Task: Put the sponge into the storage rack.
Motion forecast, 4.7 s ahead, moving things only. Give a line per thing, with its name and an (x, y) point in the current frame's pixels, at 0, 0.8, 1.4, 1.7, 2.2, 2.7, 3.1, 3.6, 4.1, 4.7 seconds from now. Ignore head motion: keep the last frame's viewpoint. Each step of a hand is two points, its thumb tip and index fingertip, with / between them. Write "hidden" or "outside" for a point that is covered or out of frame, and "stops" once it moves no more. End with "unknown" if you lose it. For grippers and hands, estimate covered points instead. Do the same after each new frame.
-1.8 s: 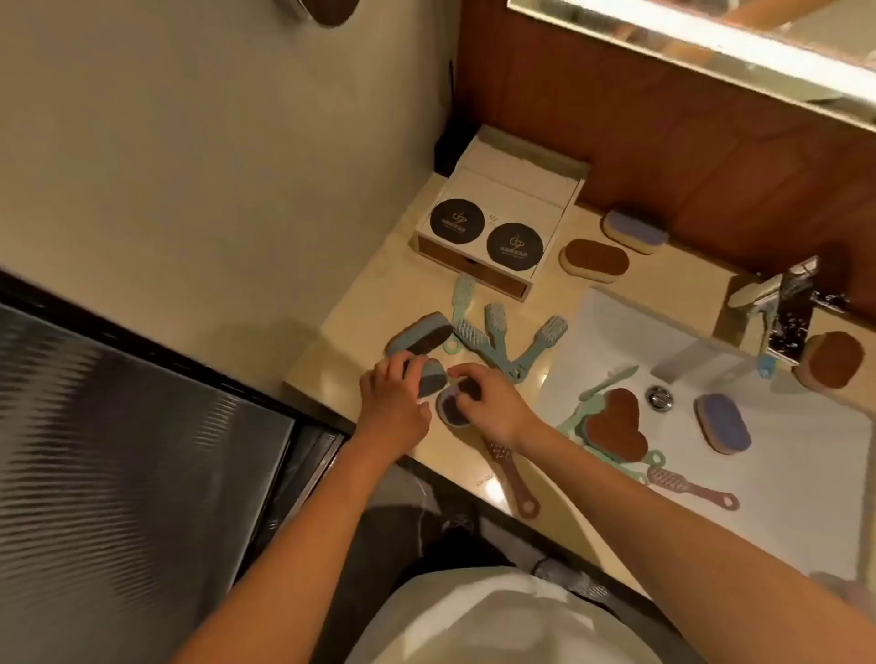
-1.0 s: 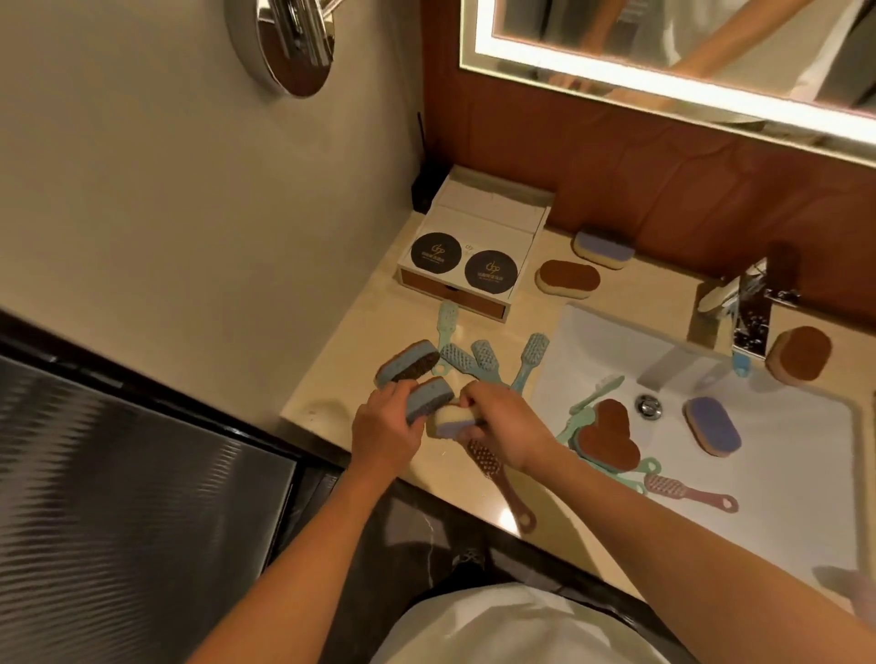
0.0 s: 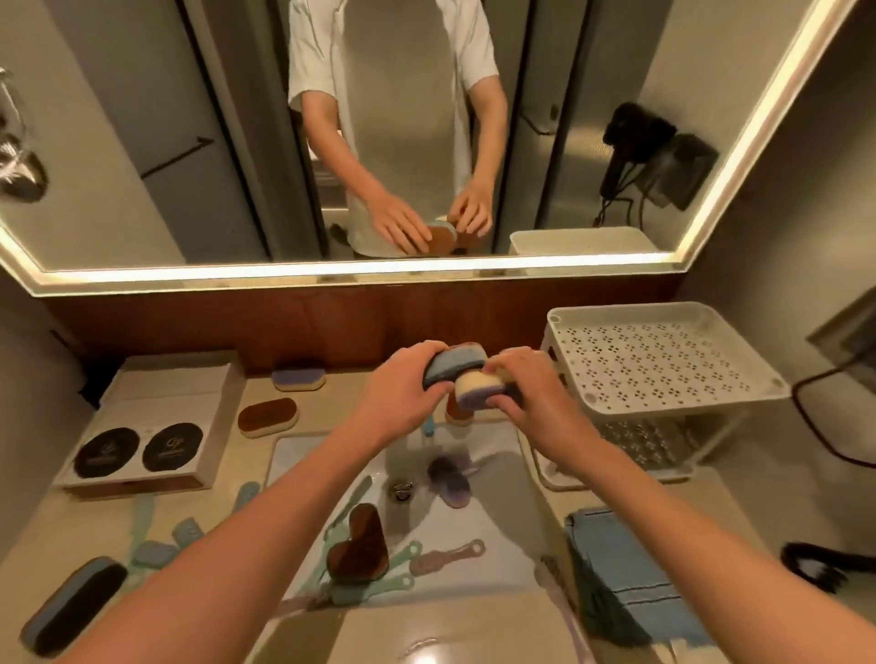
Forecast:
blue sponge with dark scouring pad: (454, 363) (584, 315) (580, 314) (579, 311) (578, 312) (595, 310) stops
yellow sponge with purple scouring pad: (482, 389) (609, 342) (590, 337) (587, 334) (589, 335) (602, 334) stops
blue sponge with dark scouring pad: (74, 605) (74, 605) (74, 605) (74, 605) (74, 605) (74, 605) (74, 605) (74, 605) (74, 605) (99, 581)
left hand: (454, 381)/(450, 346) (594, 325)/(589, 302) (583, 332)/(571, 297) (587, 337)/(567, 296) (589, 347)/(575, 300) (569, 342)/(551, 294) (449, 366)/(454, 308) (266, 451)/(279, 408) (106, 541)/(111, 502) (62, 623)/(75, 563)
right hand: (489, 399)/(486, 368) (629, 344)/(630, 319) (609, 341)/(608, 321) (603, 334)/(599, 318) (598, 343)/(597, 316) (587, 331)/(575, 301) (485, 342)/(471, 303) (305, 426)/(284, 388) (161, 509)/(139, 474) (139, 537)/(126, 506)

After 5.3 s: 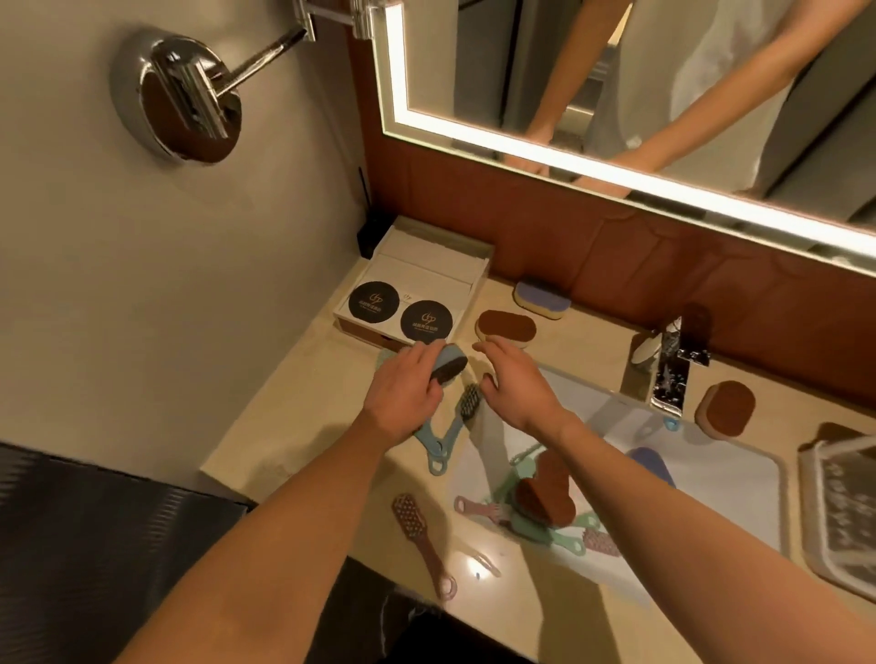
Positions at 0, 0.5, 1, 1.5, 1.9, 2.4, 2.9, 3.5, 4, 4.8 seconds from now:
blue sponge with dark scouring pad: (443, 364) (479, 357) (476, 362) (482, 355) (525, 336) (733, 300) outside outside outside outside
yellow sponge with brown face: (506, 326) (500, 326) (500, 337) (527, 356) (572, 354) (782, 337) outside outside outside outside
left hand: (437, 379)/(440, 341) (480, 365)/(480, 334) (478, 368)/(477, 337) (481, 364)/(483, 338) (530, 346)/(542, 319) (754, 315)/(779, 281) outside outside outside outside
right hand: (485, 379)/(478, 346) (517, 355)/(506, 327) (502, 362)/(513, 328) (533, 380)/(546, 342) (563, 372)/(592, 323) (837, 364)/(839, 309) outside outside outside outside

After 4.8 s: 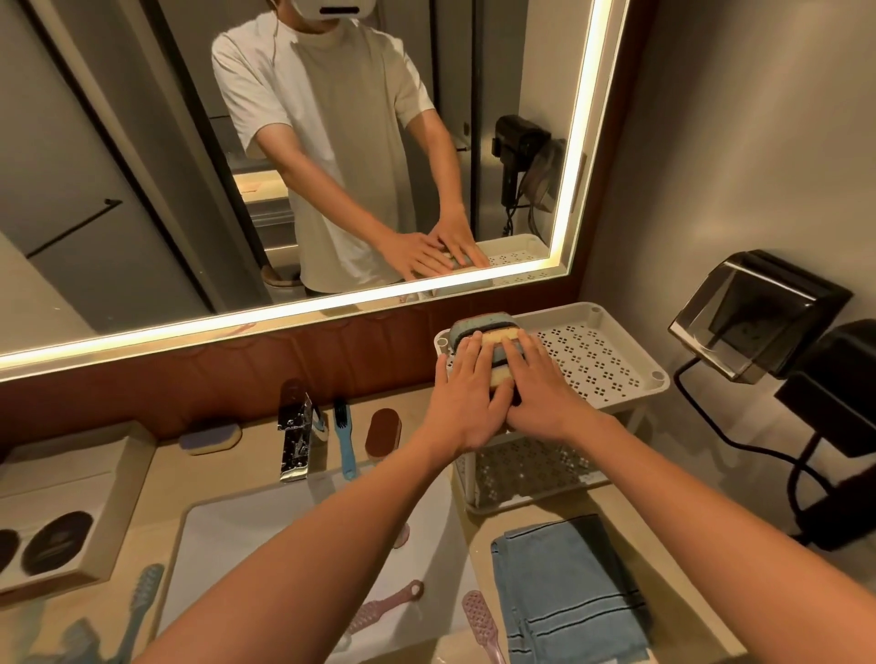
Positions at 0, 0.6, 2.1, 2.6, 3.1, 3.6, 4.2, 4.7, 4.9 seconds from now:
orange sponge with dark scouring pad: (383, 433) (383, 433) (383, 433) (388, 439) (386, 502) (413, 525) (397, 531) (387, 502) (382, 498)
orange sponge with purple scouring pad: (400, 535) (400, 535) (400, 535) (400, 535) (381, 516) (399, 535) (387, 531) (372, 504) (359, 494)
left hand: (507, 374)/(491, 336) (378, 394)/(375, 351) (360, 479)/(371, 467) (374, 509)/(377, 503) (375, 542)/(386, 506) (390, 527)/(394, 502) (384, 538)/(378, 523) (379, 500)/(369, 513) (364, 487)/(346, 518)
right hand: (498, 404)/(506, 334) (390, 403)/(380, 350) (392, 478)/(375, 437) (399, 469)/(376, 439) (391, 499)/(389, 485) (414, 498)/(415, 500) (389, 508)/(386, 504) (389, 484)/(383, 512) (382, 482)/(382, 511)

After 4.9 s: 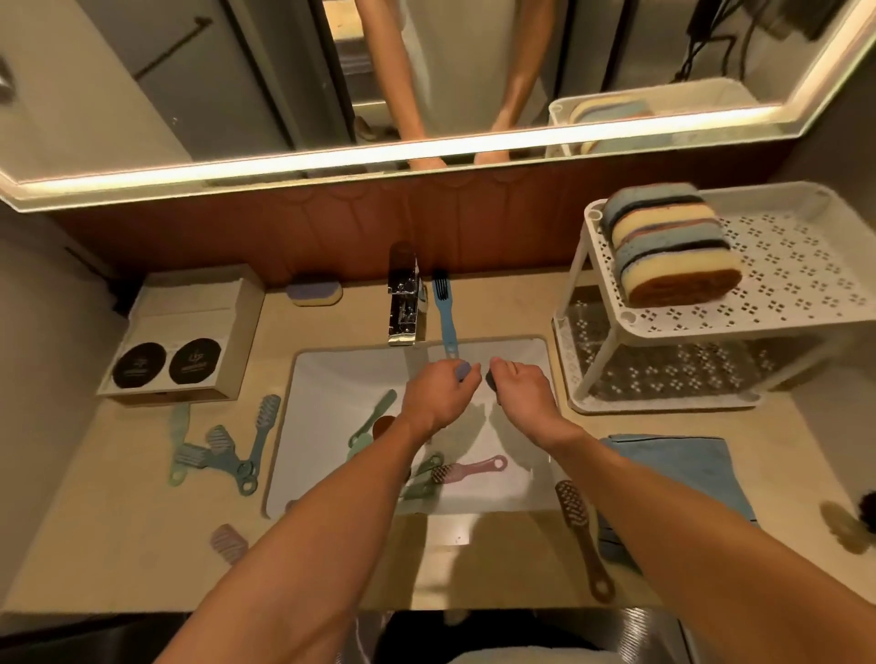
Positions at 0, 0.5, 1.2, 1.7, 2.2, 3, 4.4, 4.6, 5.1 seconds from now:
orange sponge with dark scouring pad: (494, 379) (472, 368) (502, 357) (647, 305) (687, 309) (716, 302) stops
orange sponge with purple scouring pad: (463, 371) (443, 350) (455, 316) (548, 251) (631, 238) (709, 205) (729, 214) (717, 210) (708, 211)
left hand: (475, 365)/(455, 391) (462, 349)/(446, 363) (459, 345)/(452, 303) (552, 269)/(542, 217) (651, 255)/(647, 206) (723, 215)/(720, 156) (741, 226)/(717, 196) (736, 228)/(721, 207) (728, 223)/(707, 213)
right hand: (497, 364)/(495, 392) (472, 352)/(470, 374) (484, 364)/(507, 342) (633, 313)/(659, 255) (692, 306)/(686, 271) (751, 243)/(767, 195) (783, 222)/(791, 181) (767, 223)/(775, 181) (749, 226)/(759, 181)

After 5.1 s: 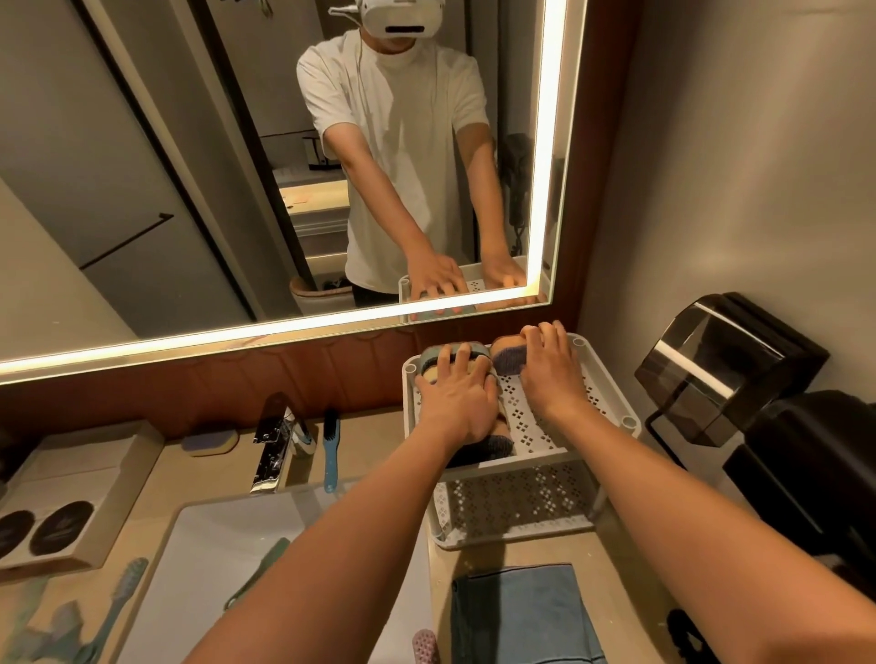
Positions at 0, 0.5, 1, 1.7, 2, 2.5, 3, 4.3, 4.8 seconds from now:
orange sponge with purple scouring pad: (513, 355) (538, 348) stops
yellow sponge with purple scouring pad: (209, 442) (209, 442) (209, 442) (209, 442) (209, 442) (203, 442) (202, 469) (262, 579) (271, 579)
left hand: (491, 373)/(488, 363) (444, 367)/(432, 335) (297, 410)/(286, 372) (152, 461)/(152, 427) (152, 466)/(156, 435) (182, 478)/(186, 440) (182, 494)/(188, 455) (260, 644)/(268, 600) (254, 645)/(271, 597)
right hand: (527, 369)/(525, 335) (470, 360)/(469, 330) (331, 386)/(328, 351) (179, 445)/(181, 418) (172, 463)/(179, 438) (180, 486)/(189, 456) (189, 489)/(197, 459) (248, 600)/(254, 586) (260, 587)/(268, 605)

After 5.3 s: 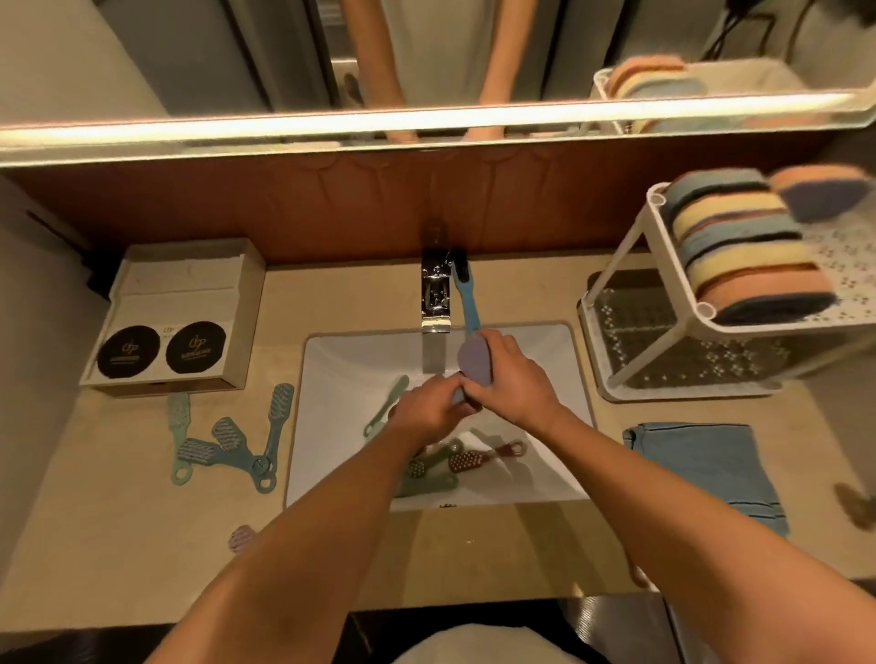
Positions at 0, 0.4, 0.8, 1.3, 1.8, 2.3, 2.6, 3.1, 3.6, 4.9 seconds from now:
yellow sponge with purple scouring pad: (475, 359) (519, 293) (573, 224) (787, 150) outside (838, 209) (833, 210) (838, 223) hidden hidden
blue sponge with brown face: (456, 397) (505, 333) (543, 269) (711, 169) (857, 147) (837, 175) (830, 178) (870, 178) outside outside
left hand: (479, 406)/(474, 396) (514, 331)/(499, 341) (562, 278)/(541, 270) (717, 194)/(694, 138) (848, 173)/(832, 134) (831, 180)/(822, 147) (821, 183)/(811, 152) (858, 185)/(852, 149) outside (796, 216)/(810, 166)
right hand: (459, 378)/(478, 337) (523, 295)/(521, 271) (582, 221)/(577, 189) (800, 143)/(801, 93) (874, 191)/outside (845, 208)/(828, 166) (832, 215)/(812, 174) (853, 217)/(867, 147) outside (831, 216)/(828, 160)

